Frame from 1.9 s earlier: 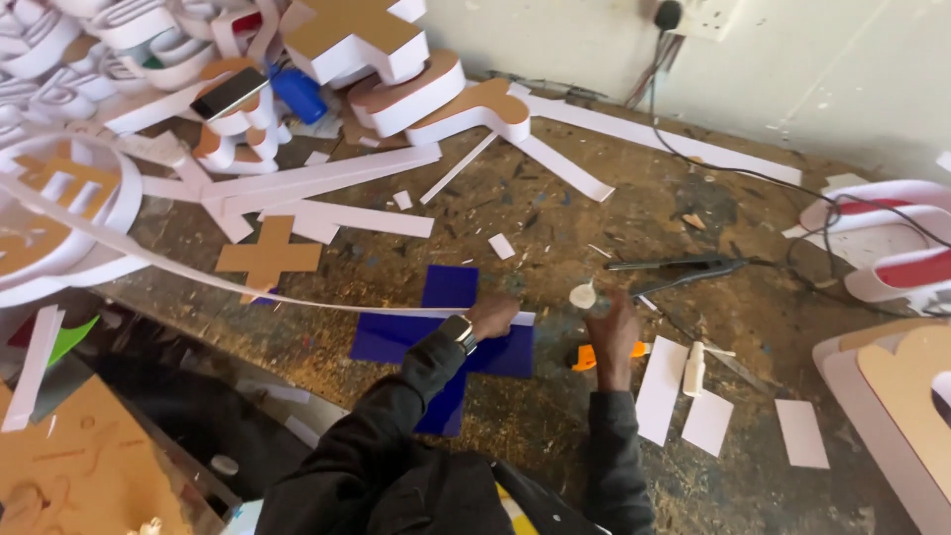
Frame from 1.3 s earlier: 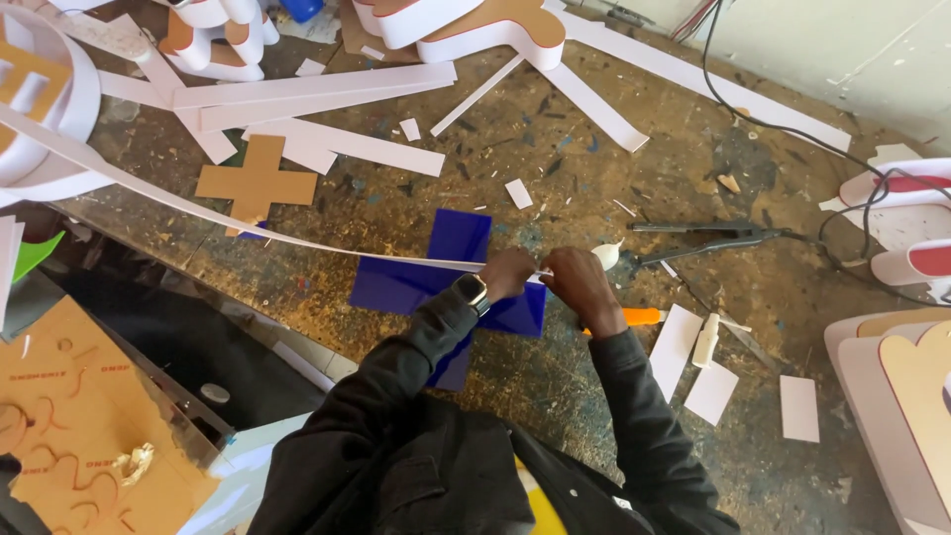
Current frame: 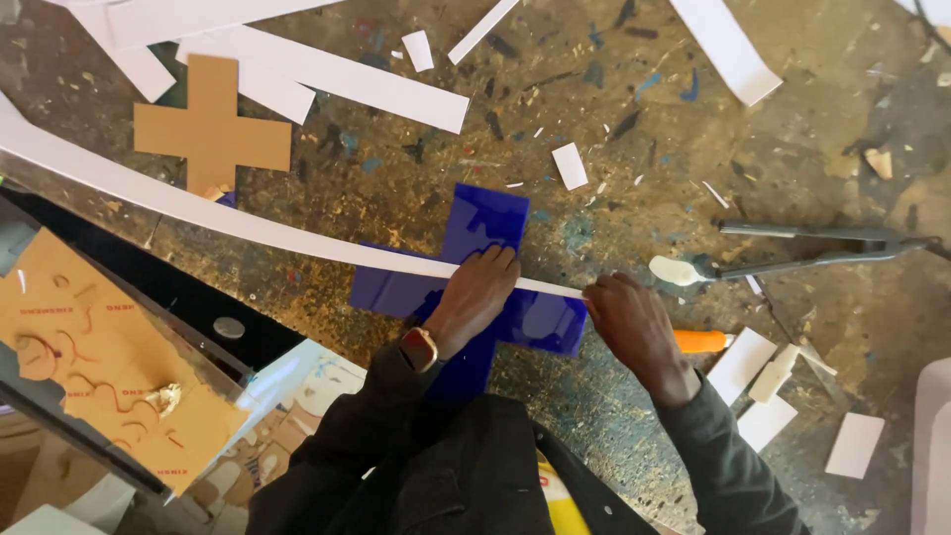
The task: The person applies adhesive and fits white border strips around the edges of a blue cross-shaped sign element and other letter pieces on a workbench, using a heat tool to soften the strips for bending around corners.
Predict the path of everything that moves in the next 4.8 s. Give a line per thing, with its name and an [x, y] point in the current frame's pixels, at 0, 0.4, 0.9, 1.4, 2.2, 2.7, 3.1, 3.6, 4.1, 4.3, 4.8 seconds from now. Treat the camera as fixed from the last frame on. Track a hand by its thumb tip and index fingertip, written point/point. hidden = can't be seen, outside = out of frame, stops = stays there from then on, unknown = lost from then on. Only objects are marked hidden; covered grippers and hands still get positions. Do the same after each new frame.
long white border strip: [223, 220] [262, 220] [276, 216] [280, 210] [212, 230] [213, 259] [203, 277] [221, 283] [237, 282] [237, 293] [210, 270]
blue acrylic cross: [470, 303] [470, 303] [470, 303] [470, 303] [475, 307] [494, 321] [519, 331] [518, 347] stops
left hand: [510, 273]/[513, 274] [508, 281]/[510, 279] [502, 282]/[504, 282] [506, 278]/[508, 277] [507, 280]/[513, 279] [522, 292]/[528, 295] [544, 302]/[557, 293] [545, 306]/[552, 308] [544, 302]/[550, 293] [549, 307]/[556, 298] [557, 315]/[556, 300]
right hand: [586, 303]/[591, 309] [583, 308]/[589, 318] [585, 307]/[590, 307] [589, 308]/[589, 304] [476, 412]/[477, 388] [479, 456]/[453, 430] [501, 464]/[478, 435] [500, 452]/[487, 434] [525, 409]/[527, 396] [588, 337]/[594, 319] [576, 322]/[575, 308]

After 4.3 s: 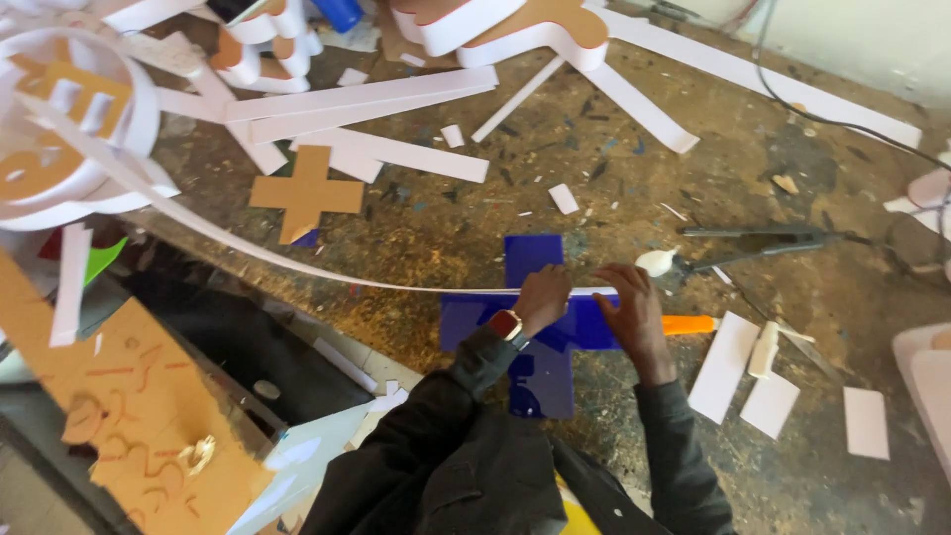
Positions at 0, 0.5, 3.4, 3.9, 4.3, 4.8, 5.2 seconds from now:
long white border strip: [319, 273] [296, 269] [347, 280] [331, 266] [344, 255] [355, 286] [399, 282]
left hand: [558, 296]/[563, 289] [565, 291]/[563, 281] [107, 168]/[133, 189] [129, 208]/[142, 220] [123, 214]/[126, 211] [570, 294]/[575, 271] [602, 285]/[612, 281]

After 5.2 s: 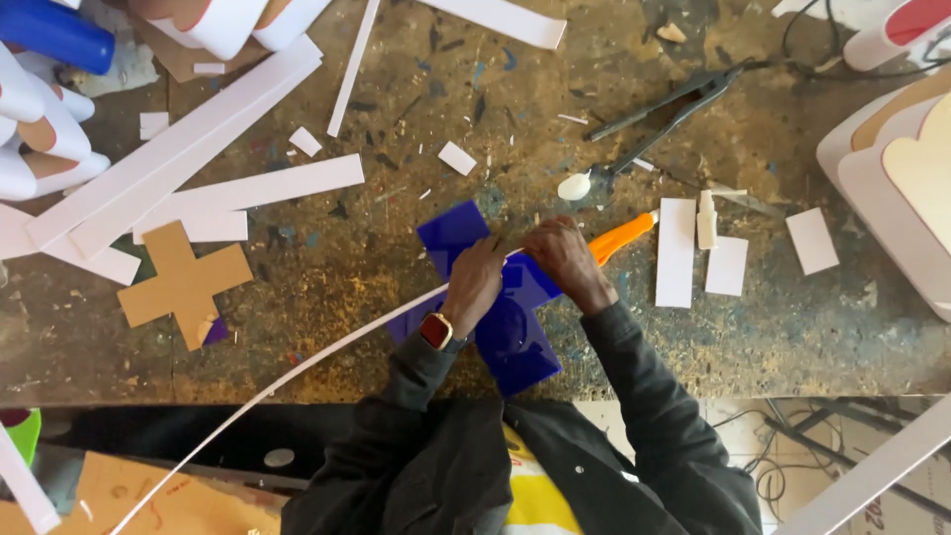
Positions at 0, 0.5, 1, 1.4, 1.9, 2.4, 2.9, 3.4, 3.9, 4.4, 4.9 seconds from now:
long white border strip: [282, 382] [295, 353] [313, 303] [306, 292] [306, 287] [298, 279] [298, 272] [299, 272] [301, 266] [301, 269] [289, 292]
right hand: [516, 252]/[524, 262] [547, 235]/[544, 210] [574, 218]/[576, 211] [560, 225]/[565, 220] [559, 225]/[566, 225] [558, 222]/[566, 226] [558, 222]/[566, 228] [557, 220]/[565, 227] [555, 217]/[563, 224] [554, 219]/[562, 226] [555, 219]/[561, 218]

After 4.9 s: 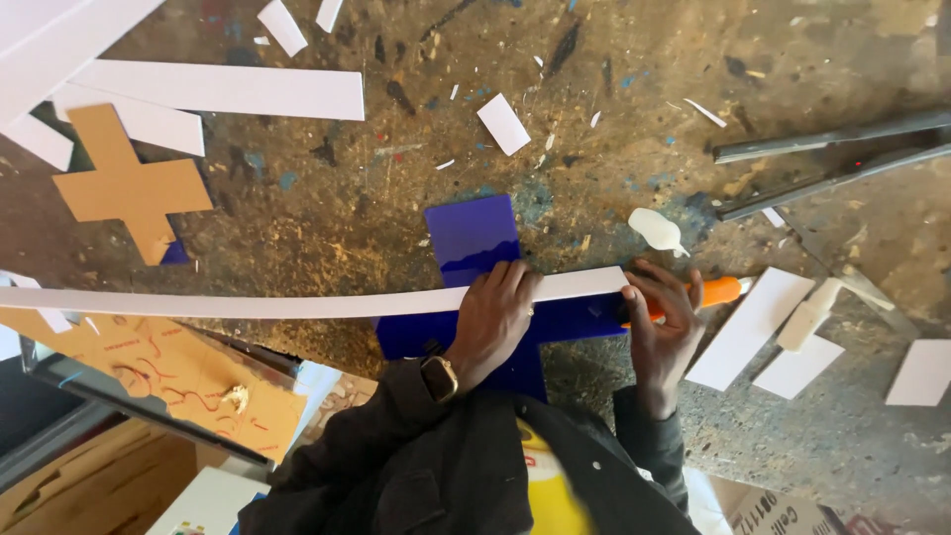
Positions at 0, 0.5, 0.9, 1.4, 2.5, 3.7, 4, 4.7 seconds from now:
long white border strip: [245, 308] [217, 355] [215, 370] [236, 373] [224, 375] [223, 356] [226, 361] [239, 358]
white glue bottle with nozzle: [655, 229] [655, 229] [696, 317] [620, 341] [610, 336] [565, 334] [573, 344] [682, 235]
orange utility knife: [706, 294] [706, 294] [706, 294] [706, 294] [706, 294] [706, 294] [706, 294] [667, 305]
right hand: [619, 286]/[628, 279] [651, 250]/[698, 227] [681, 334]/[689, 327] [610, 350]/[621, 358] [604, 353]/[614, 357] [551, 357]/[569, 358] [558, 372]/[575, 369] [673, 318]/[696, 307]

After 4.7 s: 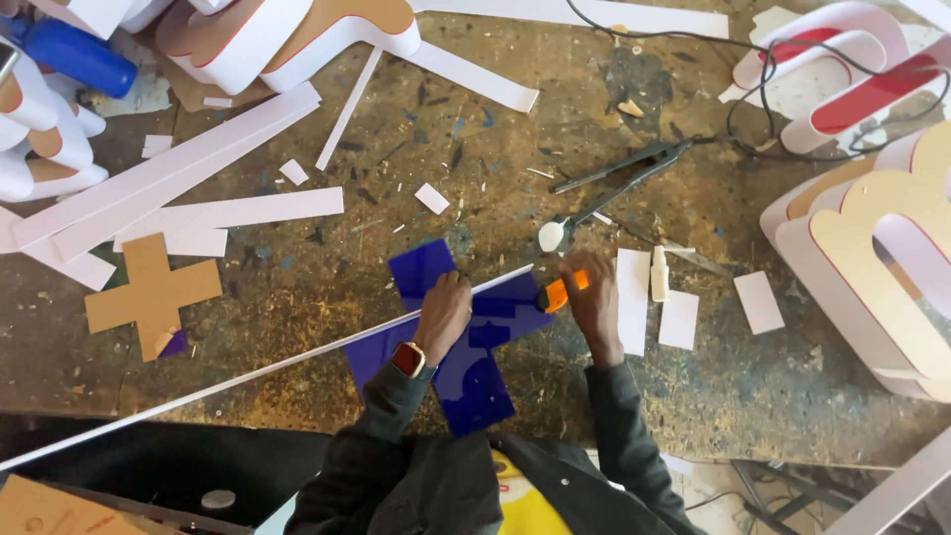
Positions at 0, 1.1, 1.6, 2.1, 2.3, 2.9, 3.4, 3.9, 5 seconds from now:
long white border strip: [230, 382] [235, 361] [223, 377] [216, 389] [215, 389] [236, 354] [273, 306] [276, 296] [278, 300]
orange utility knife: [565, 288] [633, 290] stops
small white spray bottle: [658, 276] [596, 319] [540, 336] [514, 340] [568, 303] [606, 265] stops
right hand: [558, 267]/[568, 257] [607, 307]/[588, 307] [540, 319]/[544, 351] [513, 327]/[518, 350] [571, 297]/[563, 306] [546, 260]/[547, 257] [554, 254]/[542, 294] [528, 258]/[535, 295] [528, 256]/[533, 293]

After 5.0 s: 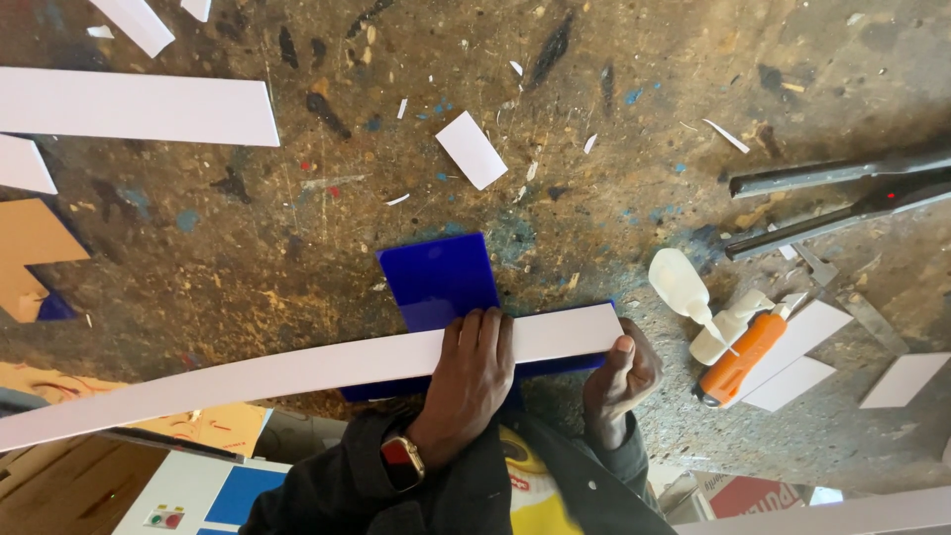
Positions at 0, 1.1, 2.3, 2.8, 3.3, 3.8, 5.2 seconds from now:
long white border strip: [193, 391] [171, 489] [204, 457] [185, 455] [164, 445] [154, 417] [183, 453]
left hand: [503, 339]/[507, 320] [504, 342]/[496, 328] [514, 317]/[513, 302] [516, 324]/[518, 306] [514, 313]/[516, 293] [509, 325]/[515, 317] [514, 325]/[510, 311]
right hand: [626, 345]/[607, 365] [635, 407]/[637, 392] [634, 356]/[638, 359] [628, 354]/[631, 352] [626, 367]/[627, 358] [609, 426]/[612, 420] [626, 349]/[625, 341]

